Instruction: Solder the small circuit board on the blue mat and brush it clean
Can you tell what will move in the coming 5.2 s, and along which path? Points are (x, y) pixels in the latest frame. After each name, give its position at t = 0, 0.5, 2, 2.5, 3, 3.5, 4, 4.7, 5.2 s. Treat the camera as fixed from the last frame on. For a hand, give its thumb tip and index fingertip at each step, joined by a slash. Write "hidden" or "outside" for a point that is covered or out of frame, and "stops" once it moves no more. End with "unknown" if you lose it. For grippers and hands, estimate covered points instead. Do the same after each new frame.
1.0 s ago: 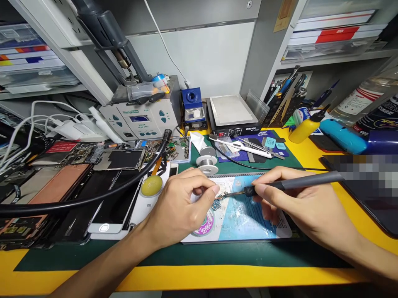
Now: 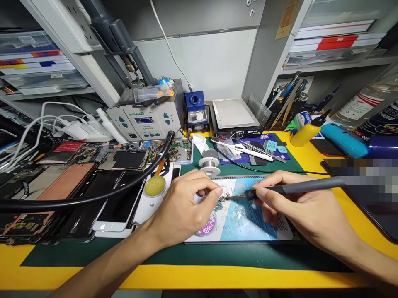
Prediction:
dark gray soldering iron: (287, 189) (287, 192) (286, 189) (286, 185) (285, 186) (283, 191) (286, 194) (291, 198) (299, 227)
left hand: (220, 191)/(223, 200) (218, 190)/(221, 202) (219, 191)/(221, 204) (219, 193)/(220, 204) (219, 192)/(217, 206) (219, 192)/(217, 206) (217, 192)/(217, 206) (217, 191)/(218, 206) (215, 191)/(217, 201)
right hand: (251, 189)/(257, 197) (250, 190)/(257, 199) (251, 183)/(262, 199) (253, 180)/(262, 194) (252, 181)/(263, 195) (251, 186)/(259, 198) (251, 189)/(258, 200) (251, 197)/(257, 202) (258, 216)/(254, 223)

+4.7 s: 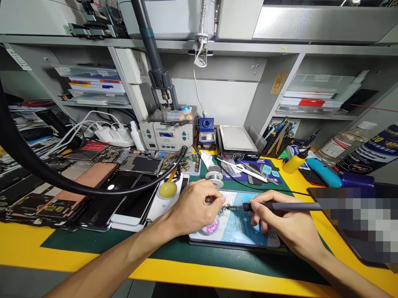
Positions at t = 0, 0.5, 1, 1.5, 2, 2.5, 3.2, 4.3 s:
dark gray soldering iron: (277, 206) (281, 227) (281, 232) (283, 224) (277, 210) (283, 222) (286, 235) (279, 201)
thin solder wire: (226, 202) (224, 200) (224, 200) (223, 196) (220, 191) (220, 193) (221, 194) hidden
left hand: (222, 199)/(222, 211) (220, 198)/(221, 207) (220, 198)/(222, 206) (218, 194)/(218, 203) (216, 190)/(216, 197) (217, 192)/(217, 199) (217, 193)/(217, 201) (214, 236)/(218, 210)
right hand: (248, 203)/(252, 210) (253, 220)/(250, 223) (256, 230)/(250, 228) (257, 218)/(254, 222) (252, 205)/(251, 211) (257, 217)/(253, 220) (258, 229)/(255, 229) (254, 203)/(257, 208)

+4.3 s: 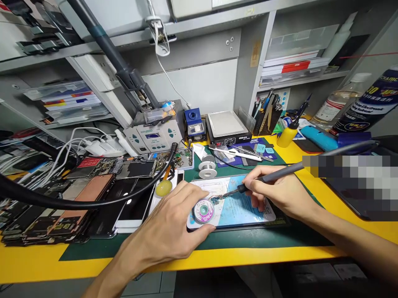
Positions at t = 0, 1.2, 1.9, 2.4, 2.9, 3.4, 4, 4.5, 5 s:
dark gray soldering iron: (267, 178) (267, 182) (267, 183) (266, 184) (266, 184) (267, 183) (270, 192) (271, 208) (271, 224)
right hand: (244, 185)/(247, 188) (244, 186)/(247, 193) (246, 187)/(249, 194) (245, 188)/(248, 196) (245, 188)/(248, 195) (245, 186)/(247, 193) (248, 193)/(247, 197) (251, 210)/(244, 207) (252, 216)/(241, 215)

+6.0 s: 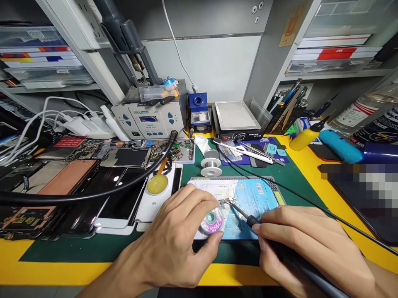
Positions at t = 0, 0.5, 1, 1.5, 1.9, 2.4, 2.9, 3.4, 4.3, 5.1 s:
dark gray soldering iron: (295, 259) (299, 245) (297, 241) (297, 239) (303, 224) (298, 207) (297, 209) (298, 215) (301, 215) (301, 221)
desoldering wick spool with purple label: (211, 219) (211, 220) (212, 221) (211, 221) (211, 219) (211, 219) (212, 219) (212, 218) (217, 228) (216, 230)
left hand: (213, 229)/(224, 210) (213, 229)/(223, 211) (214, 230)/(223, 210) (215, 228)/(223, 210) (214, 227)/(224, 211) (212, 228)/(223, 213) (214, 227)/(224, 211) (214, 228)/(224, 211) (218, 242)/(229, 216) (215, 243)/(231, 221)
right hand: (265, 238)/(257, 238) (269, 227)/(262, 229) (265, 225)/(260, 224) (266, 222)/(262, 223) (268, 210)/(267, 218) (262, 199)/(262, 208) (263, 201)/(261, 209) (264, 203)/(263, 214) (264, 202)/(264, 215) (262, 206)/(262, 219)

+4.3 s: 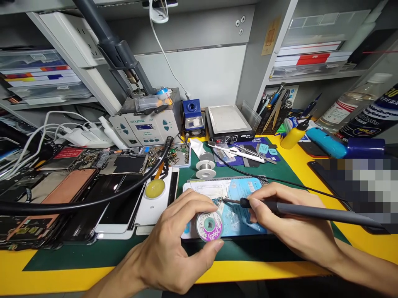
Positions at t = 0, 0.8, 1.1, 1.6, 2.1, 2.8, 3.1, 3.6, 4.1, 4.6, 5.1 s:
dark gray soldering iron: (284, 208) (285, 214) (285, 212) (283, 194) (282, 176) (284, 174) (284, 173) (284, 172) (283, 172) (274, 178) (271, 181)
desoldering wick spool with purple label: (210, 225) (208, 228) (208, 229) (201, 221) (184, 203) (175, 205) (176, 218) (177, 256) (189, 229) (193, 214) (196, 204)
left hand: (212, 238)/(220, 213) (209, 240)/(221, 218) (210, 242)/(223, 220) (203, 234)/(212, 211) (178, 190)/(199, 191) (196, 192)/(192, 208) (194, 198)/(186, 216) (196, 237)/(205, 246) (193, 214)/(203, 220) (205, 199)/(209, 199) (205, 204)/(213, 201)
right hand: (253, 198)/(253, 211) (251, 203)/(251, 215) (253, 202)/(254, 214) (252, 185)/(256, 198) (259, 170)/(257, 178) (261, 171)/(258, 176) (259, 170)/(256, 174) (259, 169)/(255, 175) (260, 169)/(254, 172) (254, 178)/(251, 181) (250, 182)/(252, 193)

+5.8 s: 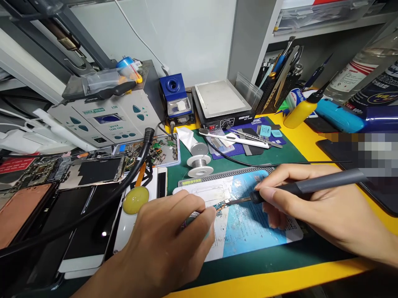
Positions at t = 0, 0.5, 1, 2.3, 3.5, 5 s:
dark gray soldering iron: (294, 189) (300, 193) (300, 195) (305, 206) (309, 243) (308, 259)
desoldering wick spool with purple label: (192, 219) (194, 219) (195, 221) (207, 232) stops
left hand: (204, 218)/(212, 219) (206, 221)/(216, 220) (209, 223)/(215, 223) (210, 226)/(216, 226) stops
right hand: (255, 191)/(263, 204) (258, 195)/(267, 210) (257, 191)/(265, 208) (260, 198)/(268, 215) (272, 228)/(264, 234) (275, 233)/(266, 243)

